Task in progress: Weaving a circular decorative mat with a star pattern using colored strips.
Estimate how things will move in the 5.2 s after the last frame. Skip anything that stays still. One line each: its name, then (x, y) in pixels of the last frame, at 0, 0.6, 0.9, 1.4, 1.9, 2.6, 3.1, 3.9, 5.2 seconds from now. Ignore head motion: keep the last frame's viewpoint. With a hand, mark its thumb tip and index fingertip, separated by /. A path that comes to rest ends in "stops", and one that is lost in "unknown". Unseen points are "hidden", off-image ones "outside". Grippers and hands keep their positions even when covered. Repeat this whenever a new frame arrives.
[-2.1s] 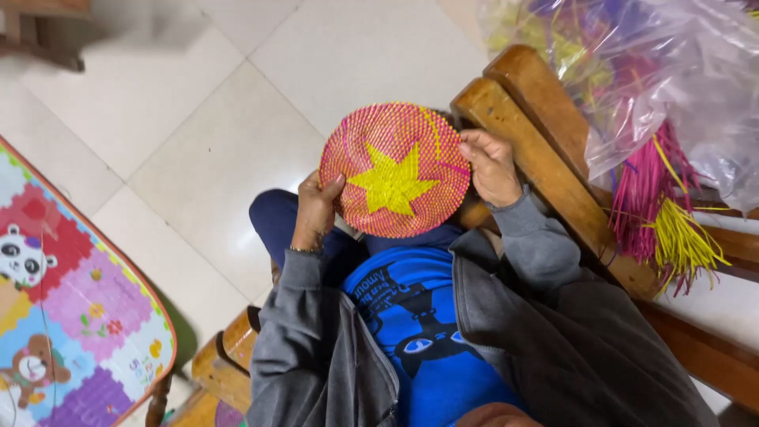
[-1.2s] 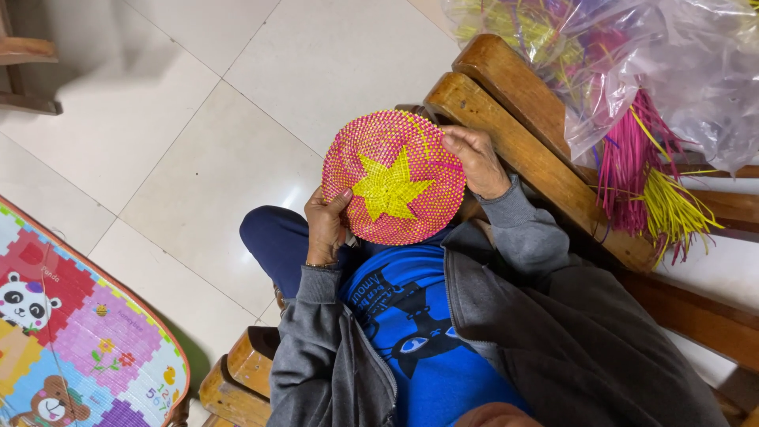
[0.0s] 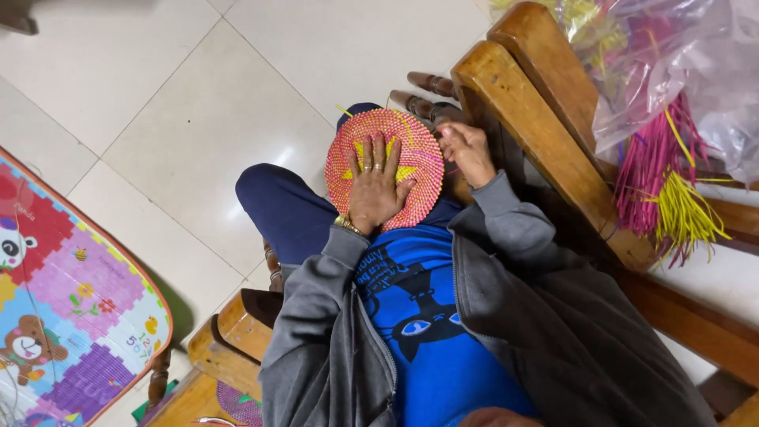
round pink woven mat with yellow star: (384, 168) (397, 169) (397, 166) (395, 164) (416, 178) (408, 157) (409, 156) (403, 166) (396, 160)
left hand: (415, 181)/(398, 142) (424, 186)/(408, 143) (424, 183)/(408, 141) (420, 180)/(404, 139) (449, 204)/(444, 164) (441, 176)/(435, 140) (441, 176)/(435, 140) (437, 180)/(427, 146) (444, 190)/(434, 150)
right hand: (446, 128)/(438, 127) (578, 220)/(585, 205) (538, 250)/(534, 244) (495, 276)/(496, 261) (462, 223)/(458, 212) (493, 244)/(493, 241) (515, 263)/(517, 266) (488, 212)/(498, 211) (430, 134)/(412, 123)

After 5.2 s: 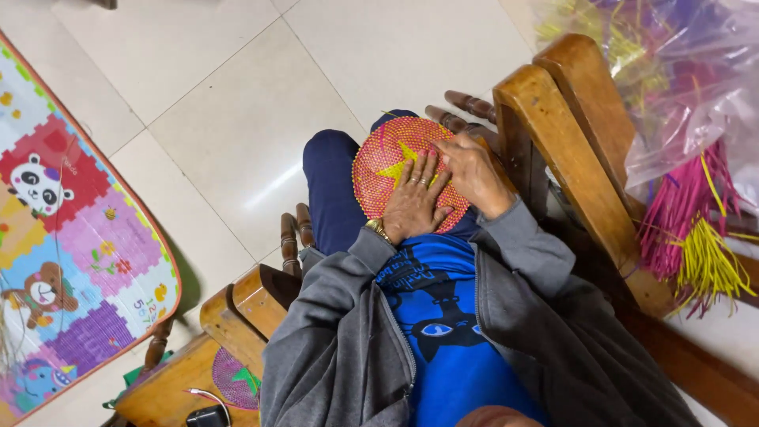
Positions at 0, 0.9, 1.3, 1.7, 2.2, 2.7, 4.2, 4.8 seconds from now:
round pink woven mat with yellow star: (409, 176) (412, 178) (421, 188) (423, 184) (417, 185) (439, 181) (411, 175) (411, 175)
single yellow strip: hidden hidden hidden hidden hidden (621, 203) (461, 186) (452, 170)
left hand: (452, 212)/(449, 171) (448, 214)/(450, 172) (465, 217)/(461, 176) (468, 216)/(468, 172) (463, 214)/(460, 170) (468, 196)/(472, 167) (395, 189)/(402, 190) (350, 178)/(356, 178)
right hand: (446, 154)/(430, 141) (430, 113)/(427, 114) (631, 196)/(630, 183) (747, 240)/(743, 237) (727, 223)/(717, 240) (536, 233)/(537, 242) (524, 182)/(521, 189) (563, 171)/(560, 173)

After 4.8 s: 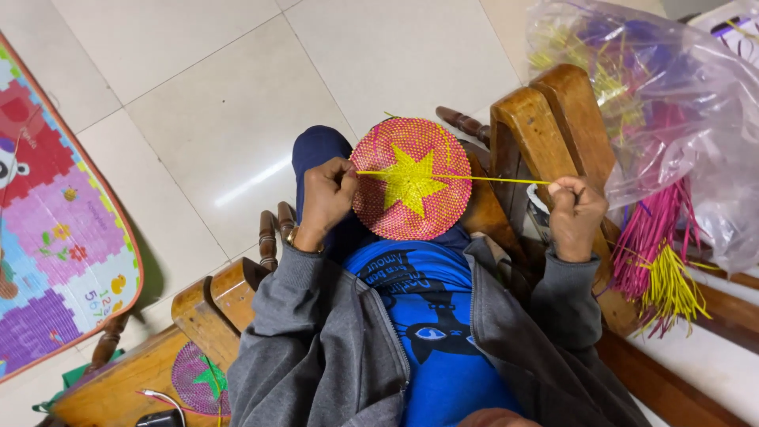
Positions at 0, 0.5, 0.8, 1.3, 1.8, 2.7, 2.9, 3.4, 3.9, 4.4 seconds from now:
round pink woven mat with yellow star: (409, 179) (409, 179) (409, 179) (413, 170) (392, 194) (393, 178) stops
single yellow strip: (453, 177) (419, 184) (347, 189) (335, 167) (325, 189) (314, 211) (297, 207) (292, 217) (295, 226) (288, 227)
thin metal weaving tool: hidden hidden hidden hidden hidden (453, 144) (428, 161) (422, 144) stops
left hand: (351, 174)/(356, 175) (321, 162)/(327, 167) (308, 156)/(308, 151) (271, 142)/(260, 141) (350, 143)/(355, 151) (415, 175)/(412, 176) (409, 164)/(408, 172) (399, 155)/(400, 162) stops
right hand: (557, 188)/(554, 189) (515, 208)/(513, 208) (476, 186)/(482, 177) (456, 150)/(452, 145) (421, 152)/(422, 154) (471, 130)/(460, 131) (443, 150)/(433, 163) (438, 154)/(426, 139) (440, 151)/(431, 150) (437, 148)/(430, 152)

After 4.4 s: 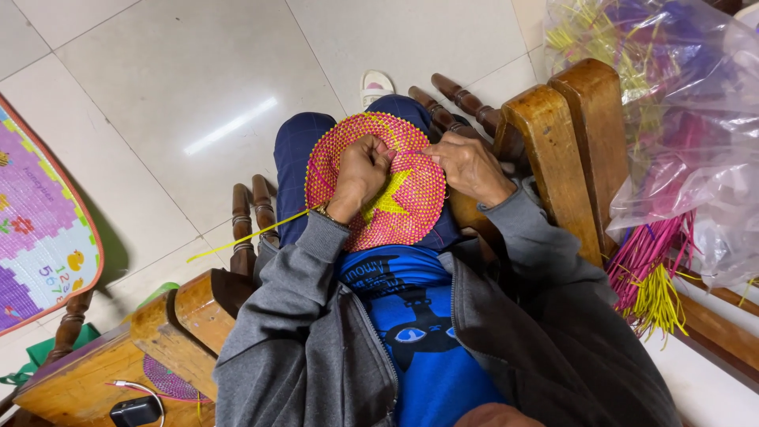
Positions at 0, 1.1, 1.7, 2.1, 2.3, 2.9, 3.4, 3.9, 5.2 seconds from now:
single yellow strip: (261, 231) (257, 230) (256, 231) (253, 232) (252, 232) (255, 231) (255, 231) (264, 237) (271, 252)
left hand: (393, 151)/(387, 157) (389, 150)/(385, 156) (389, 151)/(385, 156) (388, 150)/(383, 156) (387, 151)/(383, 156) (388, 153)/(385, 158) (385, 150)/(384, 156) (386, 151)/(385, 157) (377, 164)/(384, 169)
right hand: (434, 153)/(425, 156) (424, 144)/(424, 156) (436, 147)/(419, 152) (428, 142)/(411, 150) (433, 148)/(417, 154) (432, 153)/(417, 151) (421, 148)/(419, 158) (423, 149)/(409, 148) (420, 151)/(411, 153)

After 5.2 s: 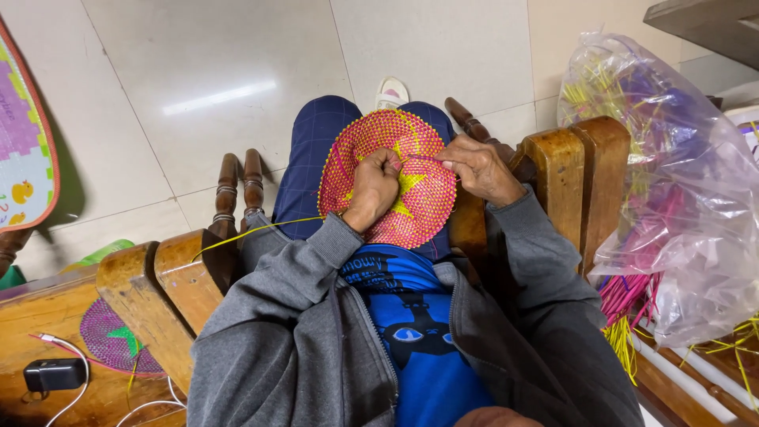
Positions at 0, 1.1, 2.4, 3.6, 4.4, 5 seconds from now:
round pink woven mat with yellow star: (387, 178) (386, 178) (372, 176) (362, 170) stops
single yellow strip: (267, 225) (277, 215) (300, 206) (315, 115) (338, 131) (338, 129)
thin metal weaving tool: (432, 159) (432, 157) (457, 157) hidden hidden (442, 183)
left hand: (394, 163)/(400, 169) (394, 159)/(400, 164) (389, 153)/(387, 158) (421, 180)/(422, 149) (419, 163)/(417, 165) (412, 160)/(421, 156)
right hand: (443, 159)/(434, 159) (444, 157)/(433, 159) (497, 168)/(459, 159) (427, 168)/(430, 168) (452, 200)/(446, 177) (461, 196)/(453, 192)

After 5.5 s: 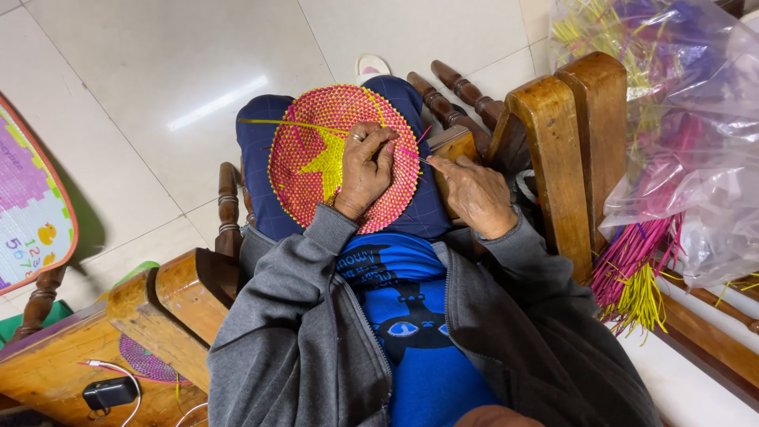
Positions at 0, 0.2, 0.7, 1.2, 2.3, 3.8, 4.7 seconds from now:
right hand: (441, 168)/(441, 169) (441, 170)/(439, 171) (432, 166)/(432, 169) (442, 167)/(420, 155) (432, 168)/(422, 157) (430, 169)/(418, 150) (428, 158)/(418, 152)

